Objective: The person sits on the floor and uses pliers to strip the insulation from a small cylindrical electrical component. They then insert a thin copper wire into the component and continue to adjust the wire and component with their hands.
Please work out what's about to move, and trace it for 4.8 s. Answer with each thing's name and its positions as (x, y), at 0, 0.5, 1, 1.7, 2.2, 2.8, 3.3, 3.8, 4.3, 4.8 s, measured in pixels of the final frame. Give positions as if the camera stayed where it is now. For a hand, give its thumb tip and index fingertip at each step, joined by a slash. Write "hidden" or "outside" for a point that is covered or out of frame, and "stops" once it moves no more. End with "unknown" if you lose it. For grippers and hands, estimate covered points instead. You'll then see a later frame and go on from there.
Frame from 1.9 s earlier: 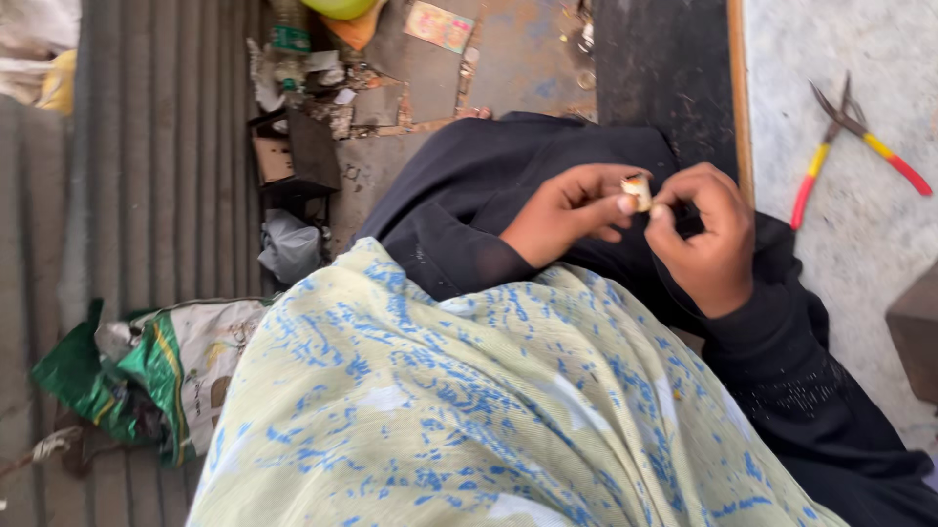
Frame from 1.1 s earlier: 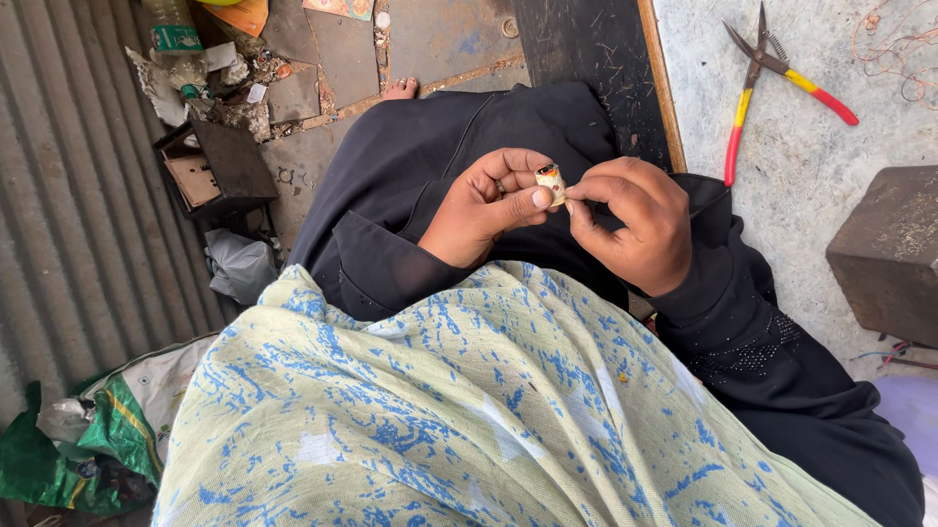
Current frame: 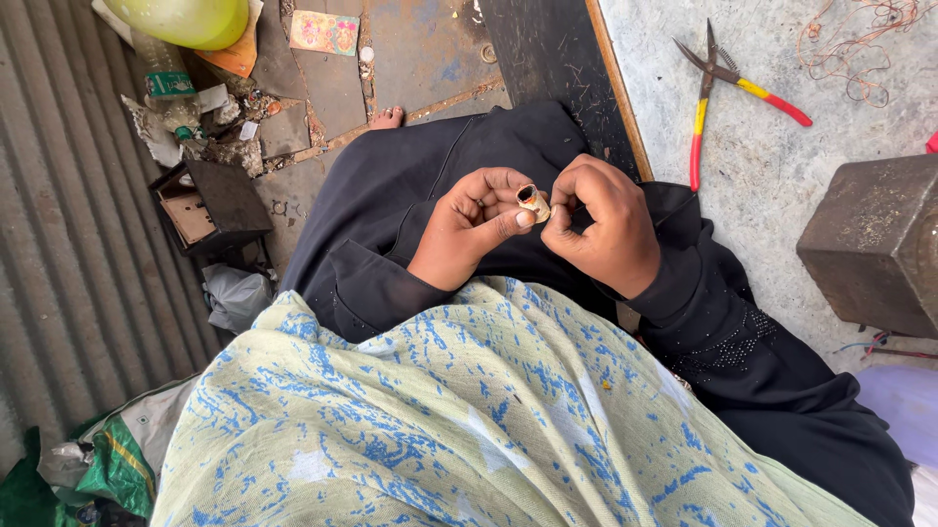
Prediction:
small cream cylindrical component: (533, 202) (528, 201) (526, 197) (533, 209) (522, 198) (525, 207) (516, 191) (516, 207) (515, 203) (525, 218)
left hand: (522, 217)/(527, 188) (523, 218)/(520, 190) (522, 214)/(519, 185) (525, 224)/(524, 198) (514, 215)/(514, 186) (520, 225)/(516, 198) (499, 197)/(513, 168) (500, 193)/(528, 182) (517, 218)/(534, 191) (522, 235)/(532, 207)
right hand: (554, 206)/(565, 196) (545, 213)/(558, 206) (552, 216)/(560, 208) (547, 212)/(557, 208) (545, 206)/(544, 199) (540, 213)/(546, 205) (547, 194)/(551, 197) (530, 212)/(524, 199) (535, 204)/(530, 195) (535, 215)/(547, 210)

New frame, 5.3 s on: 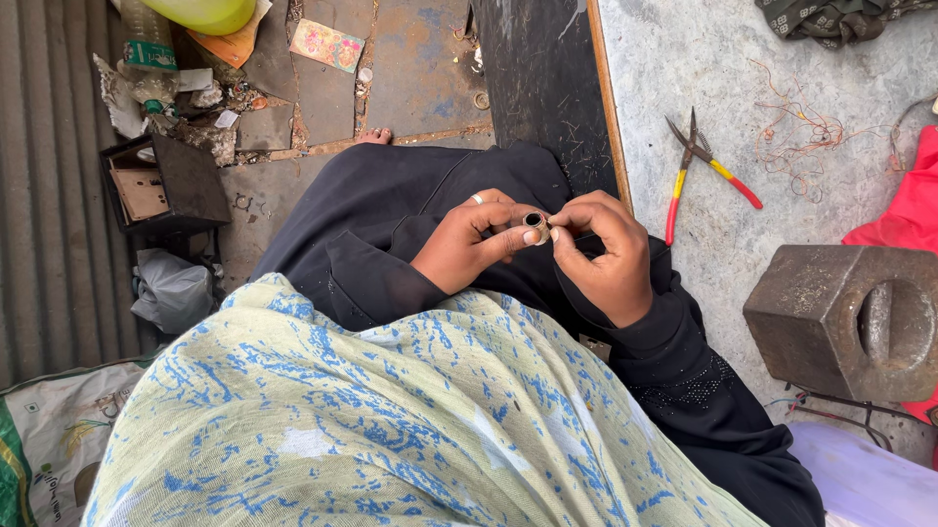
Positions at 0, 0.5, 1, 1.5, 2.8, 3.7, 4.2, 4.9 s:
small cream cylindrical component: (536, 227) (534, 237) (543, 242) (537, 227) (525, 211) (525, 210) (523, 210) (525, 220)
red and yellow handled pliers: (692, 151) (692, 151) (692, 151) (692, 151) (736, 156) (564, 233) stops
left hand: (532, 237)/(544, 223) (534, 256)/(536, 232) (539, 254)/(552, 238) (522, 222)/(551, 205) (511, 213)/(533, 196) (508, 218)/(525, 203) (510, 217)/(529, 198) (517, 238)/(527, 211)
right hand: (558, 228)/(561, 221) (547, 238)/(556, 235) (563, 238)/(572, 233) (555, 230)/(555, 218) (710, 234)/(753, 198) (572, 284)/(581, 212) (584, 278)/(590, 233) (582, 286)/(594, 234)

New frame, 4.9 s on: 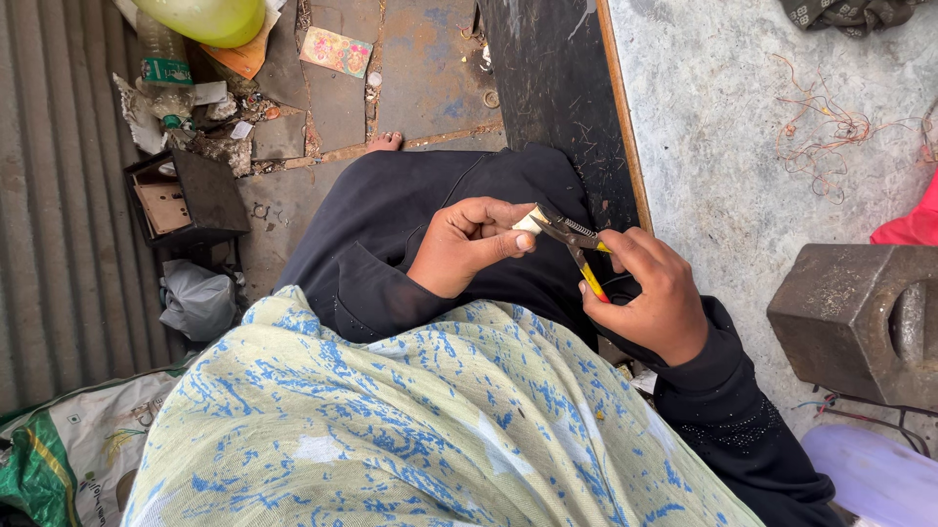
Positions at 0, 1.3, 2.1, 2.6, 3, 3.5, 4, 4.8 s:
small cream cylindrical component: (529, 222) (543, 214) (543, 220) (551, 229) (551, 228) (541, 206) (565, 238) (570, 261)
red and yellow handled pliers: (572, 240) (581, 239) (580, 236) (581, 248) (589, 243) (711, 168) (731, 175) (731, 175)
left hand: (521, 240)/(530, 212) (521, 216)/(542, 211) (527, 231)/(538, 219) (537, 246)/(537, 230) (536, 238)/(543, 229) (522, 211)/(545, 202) (550, 249)/(568, 232) (554, 273)/(574, 259)
right hand: (589, 287)/(599, 234) (575, 292)/(596, 232) (583, 277)/(593, 227) (568, 291)/(584, 219) (590, 283)/(601, 230) (674, 228)/(731, 172) (613, 252)/(621, 234) (585, 264)/(593, 263)

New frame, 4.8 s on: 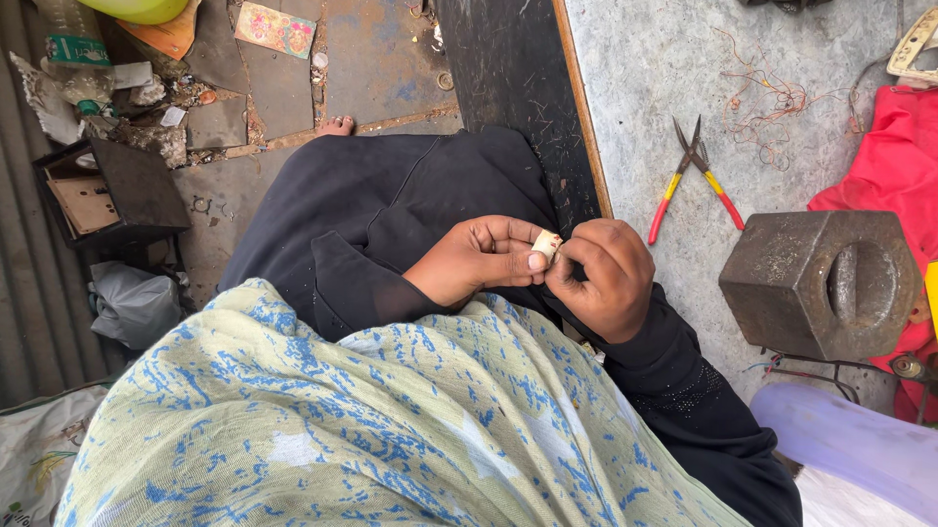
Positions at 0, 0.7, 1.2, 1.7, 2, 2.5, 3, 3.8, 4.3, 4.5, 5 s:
left hand: (530, 258)/(549, 244) (531, 259)/(524, 244) (535, 258)/(540, 238) (529, 259)/(535, 239) (532, 261)/(528, 243) (530, 254)/(531, 236) (539, 259)/(527, 245) (530, 242)/(546, 238) (530, 248)/(535, 238) (527, 251)/(538, 249) (533, 250)/(550, 233)
right hand: (560, 248)/(569, 247) (559, 248)/(556, 246) (562, 250)/(560, 245) (559, 249)/(557, 246) (559, 247)/(556, 246) (560, 244)/(555, 238) (559, 247)/(556, 243) (562, 237)/(557, 225) (554, 246)/(555, 236) (555, 254)/(557, 247) (558, 258)/(566, 253)

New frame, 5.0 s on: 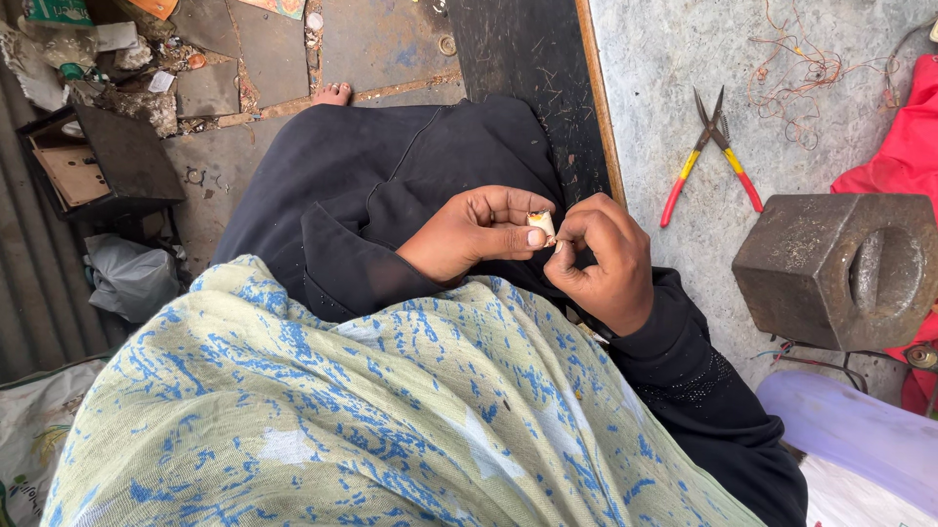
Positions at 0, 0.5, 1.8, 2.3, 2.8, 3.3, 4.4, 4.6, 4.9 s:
small cream cylindrical component: (542, 225) (536, 219) (522, 189) (536, 208) (537, 203) (537, 208) (523, 206) (523, 208) (527, 214)
left hand: (535, 231)/(553, 214) (526, 231)/(541, 209) (512, 204)/(511, 172) (536, 229)/(543, 198) (533, 222)/(540, 196) (530, 218)/(534, 206) (521, 217)/(526, 177) (523, 222)/(530, 179) (526, 231)/(536, 186)
right hand: (560, 240)/(569, 235) (556, 235)/(559, 224) (552, 229)/(562, 227) (550, 214)/(558, 200) (553, 214)/(556, 209) (552, 215)/(557, 214) (548, 213)/(546, 202) (546, 218)/(543, 206) (548, 223)/(549, 217)

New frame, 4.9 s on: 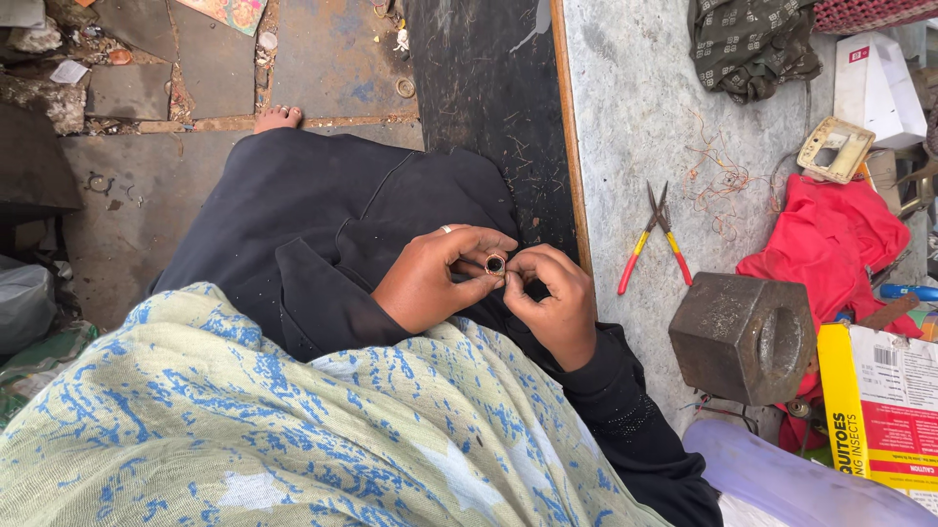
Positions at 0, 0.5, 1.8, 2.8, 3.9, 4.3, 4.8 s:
left hand: (494, 281)/(508, 241) (495, 269)/(505, 230) (495, 275)/(500, 243) (487, 261)/(498, 229) (492, 272)/(499, 239) (499, 272)/(510, 236) (489, 269)/(500, 229)
right hand: (511, 275)/(514, 269) (513, 273)/(519, 264) (506, 272)/(502, 263) (503, 266)/(504, 256) (511, 268)/(514, 261) (512, 269)/(523, 265) (550, 242)/(563, 231)

